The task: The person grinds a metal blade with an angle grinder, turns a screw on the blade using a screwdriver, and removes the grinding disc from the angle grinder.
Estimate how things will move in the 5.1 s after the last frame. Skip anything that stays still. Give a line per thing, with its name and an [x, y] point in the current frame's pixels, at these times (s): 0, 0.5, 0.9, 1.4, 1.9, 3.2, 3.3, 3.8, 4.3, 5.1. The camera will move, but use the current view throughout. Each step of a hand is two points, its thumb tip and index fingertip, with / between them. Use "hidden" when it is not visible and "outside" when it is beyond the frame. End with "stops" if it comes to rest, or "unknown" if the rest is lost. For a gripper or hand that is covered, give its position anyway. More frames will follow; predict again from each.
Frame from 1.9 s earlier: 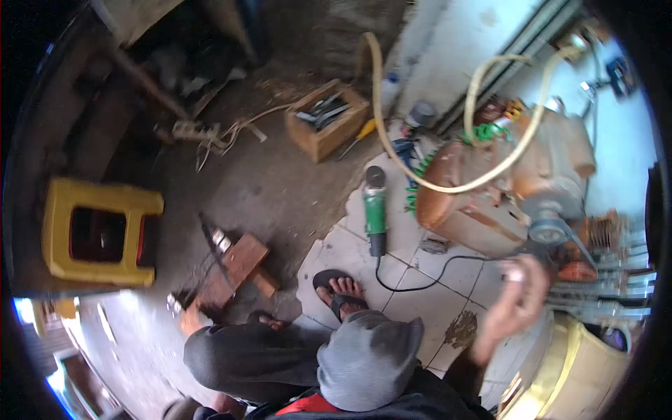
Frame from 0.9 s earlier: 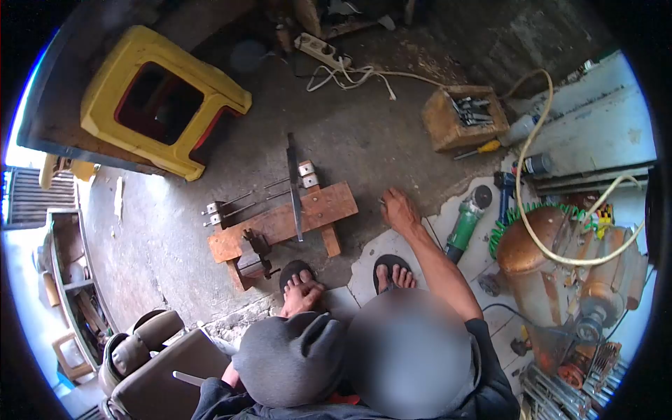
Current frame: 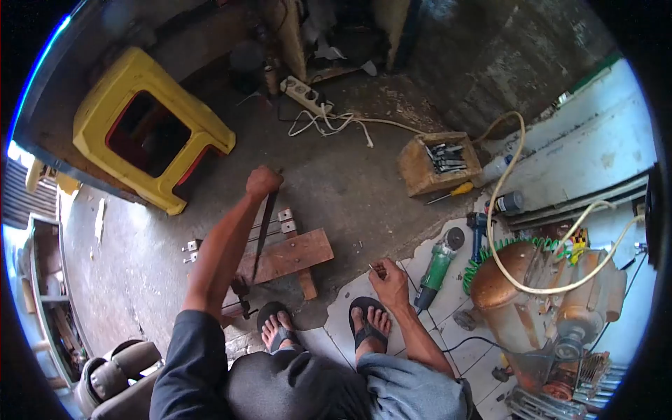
long metal blade: [265, 223] [324, 251] [349, 232] [347, 271] [255, 238] [266, 254] stops
small metal screw: [372, 268] [376, 229] [362, 230] [346, 239] hidden [319, 249] stops
left hand: [278, 179]/[273, 179] [349, 222]/[344, 218] [356, 236]/[350, 229] [349, 248]/[343, 251] [263, 242]/[260, 224] [312, 275]/[312, 252] [311, 278]/[314, 251] stops
right hand: [372, 271]/[375, 266] [381, 235]/[381, 231] [371, 233]/[372, 227] [382, 226]/[380, 227] [358, 247]/[358, 240] [324, 252]/[329, 243] [321, 252]/[326, 245] [320, 251]/[325, 245] [320, 249]/[325, 244] [333, 253]/[329, 246]

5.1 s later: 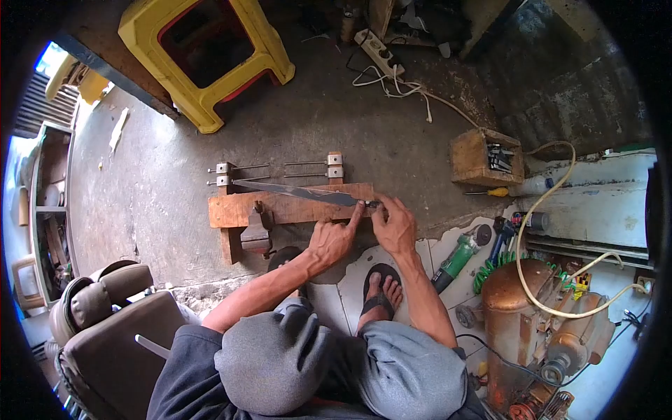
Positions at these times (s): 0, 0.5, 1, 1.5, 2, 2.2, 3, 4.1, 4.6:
left hand: [344, 235]/[358, 199] [344, 236]/[356, 200] [343, 237]/[357, 200] [344, 236]/[356, 199] [354, 240]/[368, 210] [360, 255]/[373, 238] [390, 239]/[394, 230] [367, 206]/[371, 196] [368, 206]/[372, 200]
right hand: [380, 211]/[376, 203] [382, 211]/[375, 207] [383, 210]/[376, 203] [382, 209]/[375, 205] [441, 170]/[446, 160] [443, 169]/[445, 165] [418, 229]/[419, 221] [380, 214]/[375, 210] [387, 210]/[381, 205]

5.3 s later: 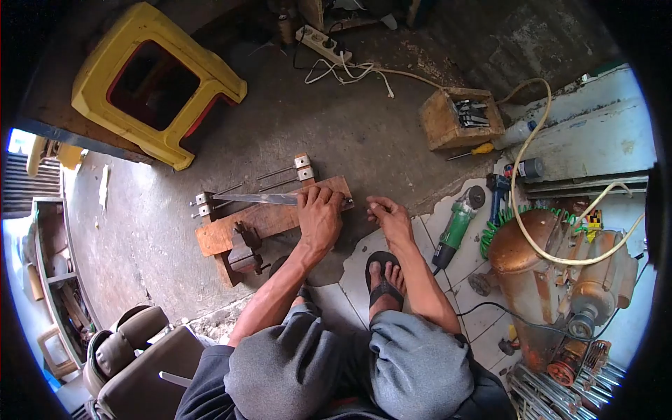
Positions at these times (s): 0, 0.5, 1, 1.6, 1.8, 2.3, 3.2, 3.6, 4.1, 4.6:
left hand: [336, 206]/[340, 198] [333, 207]/[336, 193] [338, 209]/[336, 197] [332, 198]/[333, 180] [333, 198]/[335, 180] [334, 207]/[337, 199] stops
right hand: [371, 205]/[367, 200] [352, 211]/[342, 193] [350, 204]/[348, 188] [349, 205]/[349, 195] [347, 202]/[351, 196] [361, 211]/[357, 194] [366, 209]/[356, 204] [364, 210]/[352, 206] [367, 209]/[358, 201] [369, 208]/[359, 195]

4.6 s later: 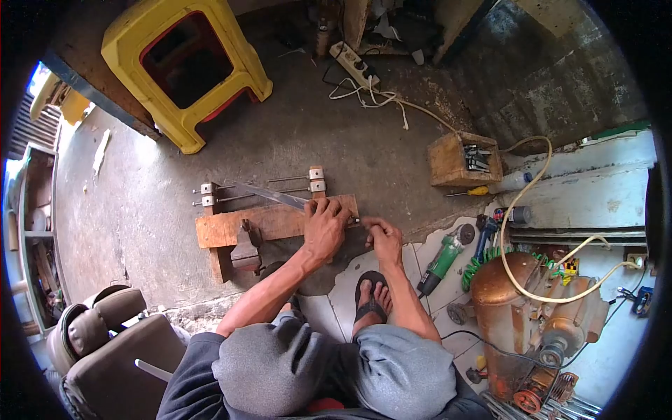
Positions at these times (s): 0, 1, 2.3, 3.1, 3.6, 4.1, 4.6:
long metal blade: [292, 201] [293, 201] [293, 201] [306, 199] [314, 195] [314, 200] [291, 219]
yellow-handled screwdriver: [470, 192] [470, 192] [470, 192] [470, 192] [470, 192] [470, 192] [456, 205]
left hand: [338, 222]/[347, 214] [341, 221]/[347, 214] [345, 226]/[349, 216] [345, 244]/[344, 239] [354, 235]/[357, 224] [371, 219]/[372, 211] [357, 209]/[356, 203]
right hand: [372, 229]/[364, 215] [367, 231]/[358, 222] [358, 225]/[364, 221] [355, 225]/[361, 226] [360, 237]/[359, 234] [457, 197]/[458, 197] [468, 201]/[469, 204]

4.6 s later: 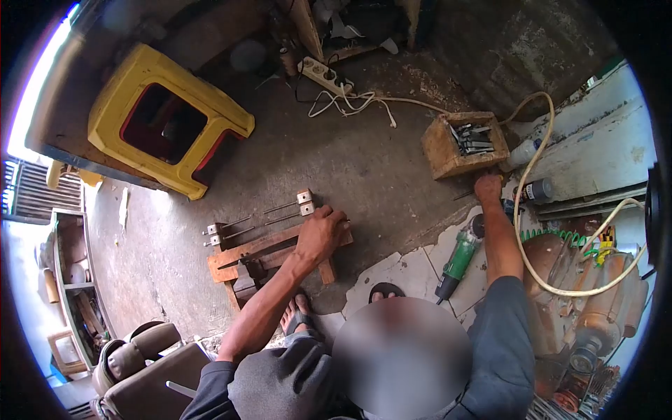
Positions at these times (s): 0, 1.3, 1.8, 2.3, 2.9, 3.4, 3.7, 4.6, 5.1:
yellow-handled screwdriver: [469, 193] [368, 257] [367, 258] [369, 261] [369, 262] [367, 262] [368, 264] [353, 267] [353, 266]
small metal screw: hidden [349, 216] [346, 217] [346, 218] [347, 218] hidden hidden [336, 218] [336, 217]
left hand: [343, 226]/[341, 220] [338, 221]/[341, 212] [337, 221]/[341, 213] [337, 221]/[341, 213] [338, 223]/[340, 214] [338, 225]/[340, 217] [336, 224]/[337, 221] [322, 228]/[326, 218] [321, 230]/[323, 221]
right hand: [480, 187]/[483, 190] [370, 274]/[376, 254] [370, 275]/[375, 256] [374, 272]/[379, 266] [373, 268]/[376, 265] [372, 273]/[374, 265] [381, 269]/[376, 266] [366, 286]/[371, 264] [365, 283]/[370, 261]

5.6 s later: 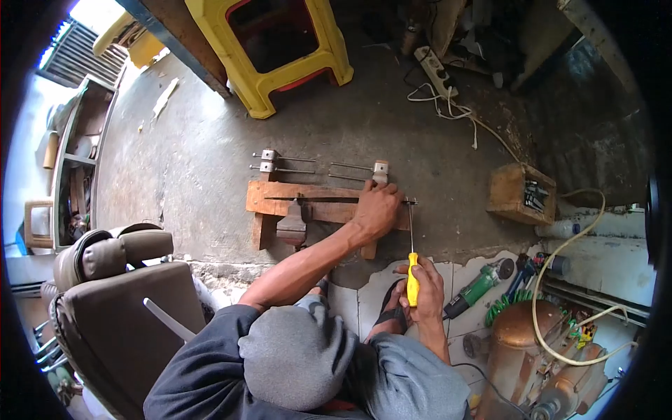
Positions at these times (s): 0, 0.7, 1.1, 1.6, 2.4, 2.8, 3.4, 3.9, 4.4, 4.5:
long metal blade: [338, 199] [333, 199] [341, 200] [340, 200] [342, 193] [389, 149] [390, 204] [392, 207] [407, 188] [408, 185]
yellow-handled screwdriver: [413, 255] [416, 252] [415, 253] [416, 251] [414, 256] [440, 255] [432, 275] stops
small metal screw: [410, 202] [410, 203] [409, 202] [409, 203] [410, 203] [402, 219] [391, 240] [379, 262] [394, 237] [397, 232]
left hand: [392, 207]/[396, 200] [390, 205]/[388, 196] [402, 206]/[402, 199] [401, 205]/[400, 200] [394, 202]/[404, 197] [406, 221]/[406, 221] [390, 257]/[393, 248] [382, 252]/[384, 250] [397, 223]/[399, 226] [399, 216]/[400, 221]
right hand: [417, 265]/[411, 255] [415, 269]/[420, 256] [415, 269]/[420, 256] [419, 264]/[427, 252] [419, 264]/[414, 263] [444, 261]/[455, 256] [388, 261]/[384, 258] [386, 272]/[392, 255] [386, 276]/[392, 263] [388, 276]/[394, 264]

